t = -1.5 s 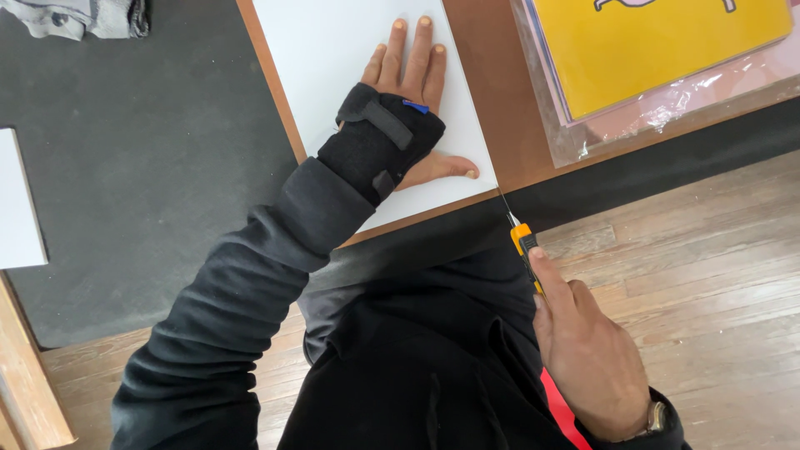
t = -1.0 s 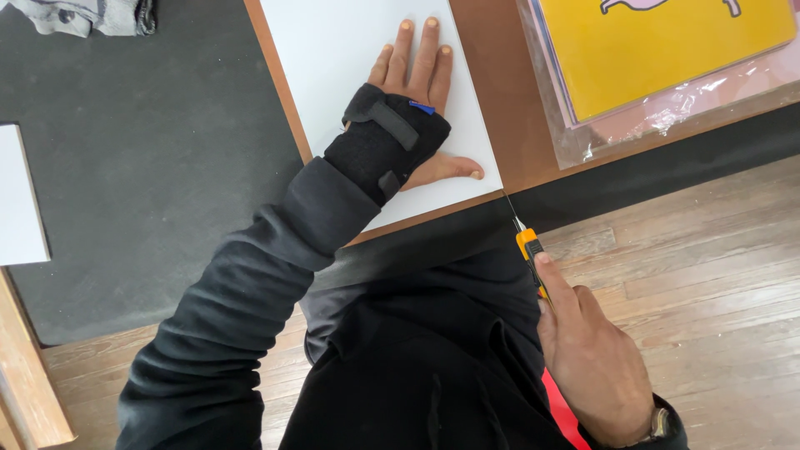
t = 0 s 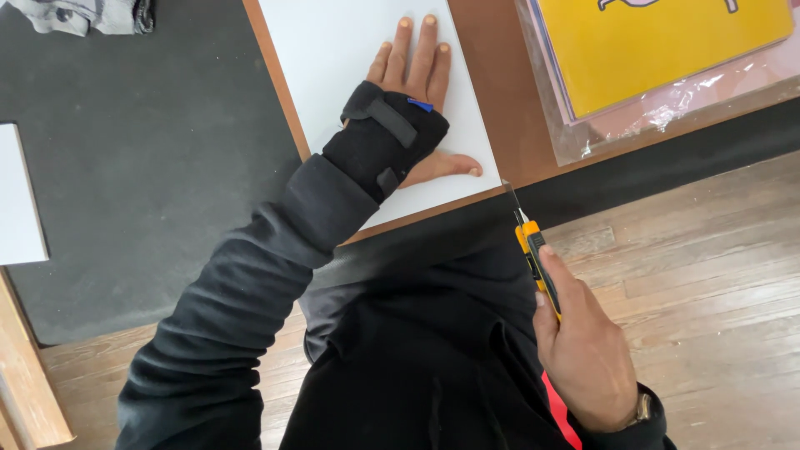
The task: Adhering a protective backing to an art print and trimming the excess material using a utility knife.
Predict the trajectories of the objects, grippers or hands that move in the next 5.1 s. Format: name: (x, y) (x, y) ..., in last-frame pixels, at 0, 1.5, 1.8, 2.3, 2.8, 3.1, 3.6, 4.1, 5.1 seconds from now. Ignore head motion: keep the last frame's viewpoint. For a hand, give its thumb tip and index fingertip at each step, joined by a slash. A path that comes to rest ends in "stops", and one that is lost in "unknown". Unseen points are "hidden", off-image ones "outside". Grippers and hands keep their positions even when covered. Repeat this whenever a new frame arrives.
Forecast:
orange and black utility knife: (535, 252) (471, 9) (456, 1) (453, 1) (459, 14) (477, 68) (501, 146) (522, 185) (473, 12)
right hand: (537, 299)/(551, 248) (472, 39)/outside (457, 28)/outside (459, 26)/outside (467, 55)/outside (486, 118)/(490, 53) (508, 195)/(514, 134) (528, 233)/(538, 176) (474, 44)/outside

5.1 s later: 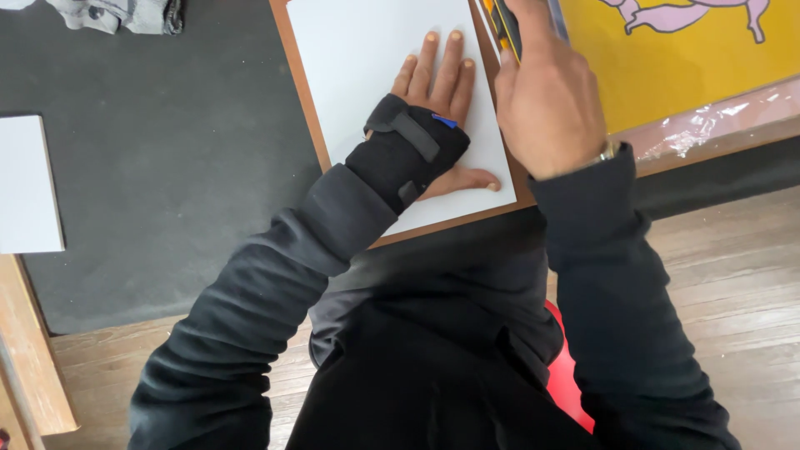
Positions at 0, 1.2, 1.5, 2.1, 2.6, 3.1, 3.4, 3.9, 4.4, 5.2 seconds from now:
orange and black utility knife: (506, 22) (489, 17) (532, 18) (698, 131) (787, 202) (782, 195) outside (637, 201) (684, 261) (536, 240)
art print with white backing sheet: (390, 90) (390, 90) (390, 90) (390, 90) (390, 90) (390, 90) (390, 90) (390, 90) (390, 90) (412, 95)
long yellow and white paper strip: (488, 27) (488, 27) (488, 27) (512, 107) (513, 88) (521, 89) (520, 116) (494, 83) stops
left hand: (499, 185)/(458, 57) (502, 189)/(465, 61) (503, 190)/(464, 59) (530, 203)/(508, 70) (571, 195)/(570, 177) (570, 195)/(561, 192) (588, 230)/(582, 225) (496, 383)/(484, 356) (379, 267)/(375, 255) (343, 11)/outside
right hand: (504, 54)/(513, 0) (492, 53)/outside (531, 55)/(551, 3) (655, 184)/(661, 180) (736, 237)/(751, 228) (726, 239)/(738, 231) (757, 242)/(776, 232) (572, 214)/(597, 210) (627, 271)/(648, 276) (477, 263)/(489, 261)

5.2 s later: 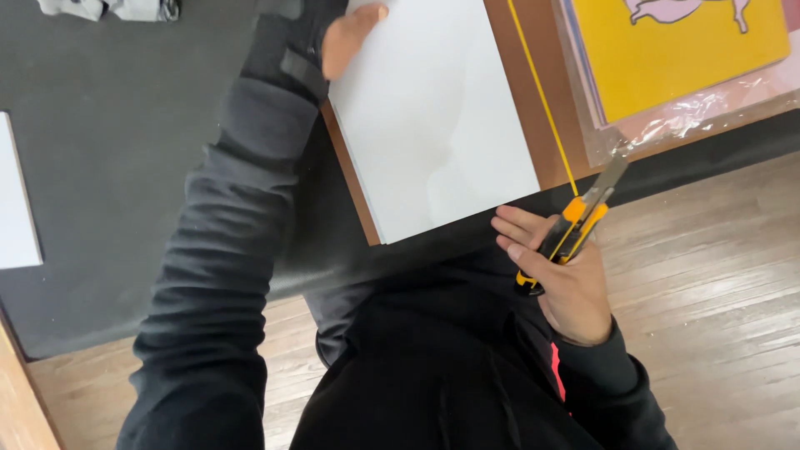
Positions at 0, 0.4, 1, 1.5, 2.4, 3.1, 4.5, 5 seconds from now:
orange and black utility knife: (574, 225) (575, 236) (592, 228) (524, 134) (576, 184) (551, 152) (524, 76) (516, 66)
art print with white backing sheet: (428, 100) (421, 116) (400, 140) (405, 147) (342, 136) (298, 101) (325, 94) (324, 91)
left hand: (372, 17)/outside (340, 19)/(335, 6) (265, 97)/(257, 96) (416, 318)/(401, 288) (213, 147)/(212, 161) (175, 156)/(154, 138) (181, 156)/(180, 144) (204, 164)/(193, 149)
right hand: (516, 251)/(529, 248) (519, 256)/(534, 247) (531, 245)/(547, 238) (507, 174)/(508, 140) (535, 218)/(543, 215) (516, 192)/(526, 184) (491, 116)/(496, 110) (484, 105)/(481, 96)

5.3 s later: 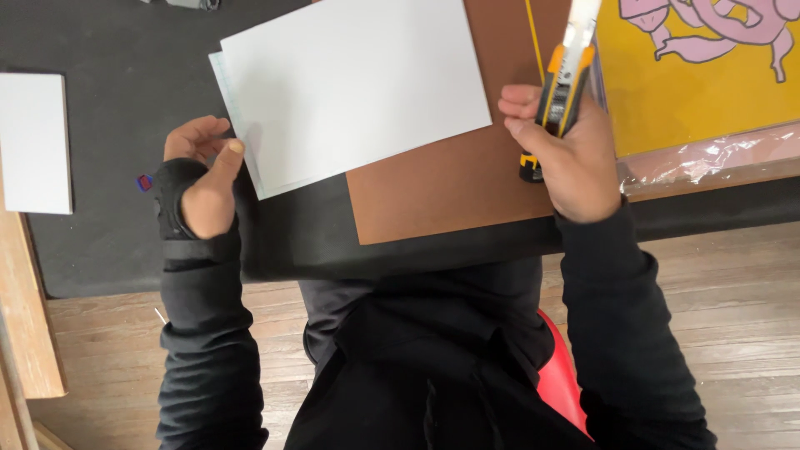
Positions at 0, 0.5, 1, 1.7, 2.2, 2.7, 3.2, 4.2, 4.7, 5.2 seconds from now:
orange and black utility knife: (562, 90) (557, 104) (547, 83) outside (481, 2) (480, 0) (480, 5) (492, 36) (498, 61) (507, 97)
left hand: (235, 146)/(217, 129) (457, 114)/(445, 16) (455, 141)/(448, 6) (462, 140)/outside stops
right hand: (517, 122)/(523, 113) (526, 136)/(536, 120) (531, 123)/(546, 92) (489, 38)/outside (484, 38)/outside (483, 37)/outside (483, 42)/outside (494, 77)/(500, 16) (499, 103)/(507, 43) (510, 134)/(518, 82)

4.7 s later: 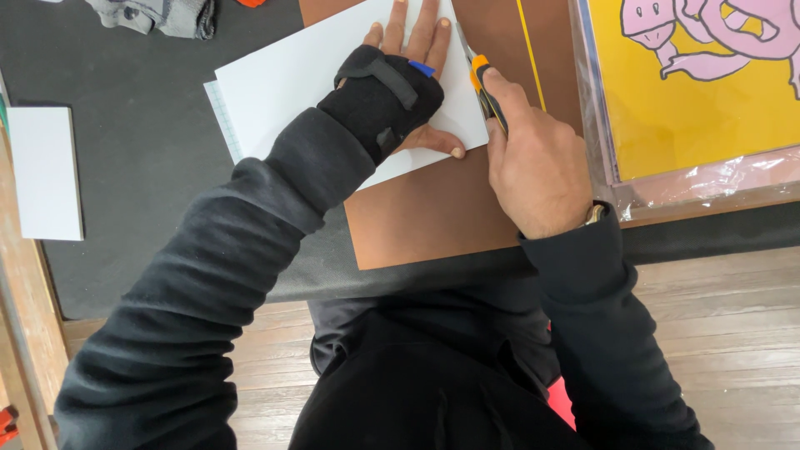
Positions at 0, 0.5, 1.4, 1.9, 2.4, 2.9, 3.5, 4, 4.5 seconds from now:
orange and black utility knife: (486, 87) (497, 124) (511, 167) (519, 192) (520, 204) (521, 206) (523, 214) (526, 217) (543, 142)
left hand: (463, 160)/(437, 17) (462, 160)/(437, 19) (463, 159)/(438, 21) (462, 161)/(439, 22) (464, 160)/(437, 23) (463, 163)/(439, 25) (464, 162)/(438, 26) (465, 162)/(439, 29) (426, 151)/(373, 17)
right hand: (490, 128)/(494, 70) (502, 161)/(507, 109) (517, 206)/(523, 155) (522, 227)/(528, 179) (522, 239)/(528, 191) (524, 242)/(529, 195) (526, 251)/(533, 204) (528, 254)/(536, 207) (539, 197)/(556, 135)

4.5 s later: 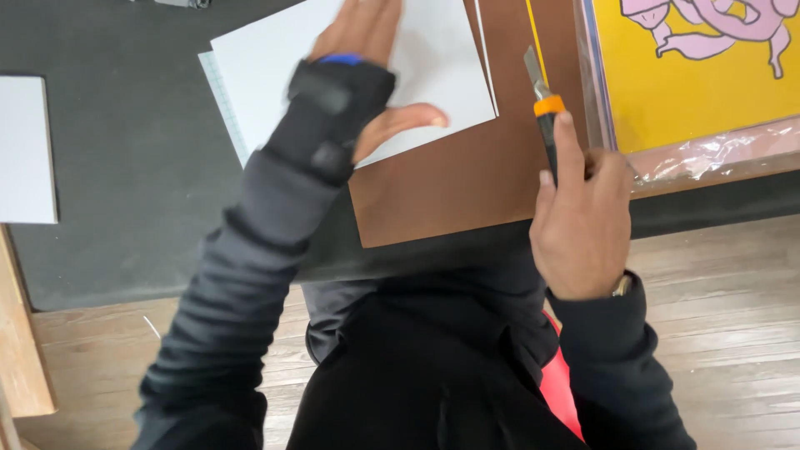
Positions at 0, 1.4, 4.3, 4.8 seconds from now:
orange and black utility knife: (550, 127) (255, 243) stops
art print with white backing sheet: (349, 72) (368, 79) (449, 88) (422, 79)
left hand: (438, 130)/outside (262, 159)/(224, 128) unknown
right hand: (545, 180)/(568, 117) (461, 74)/(484, 21) (480, 203)/(493, 193) (456, 211)/(435, 199)

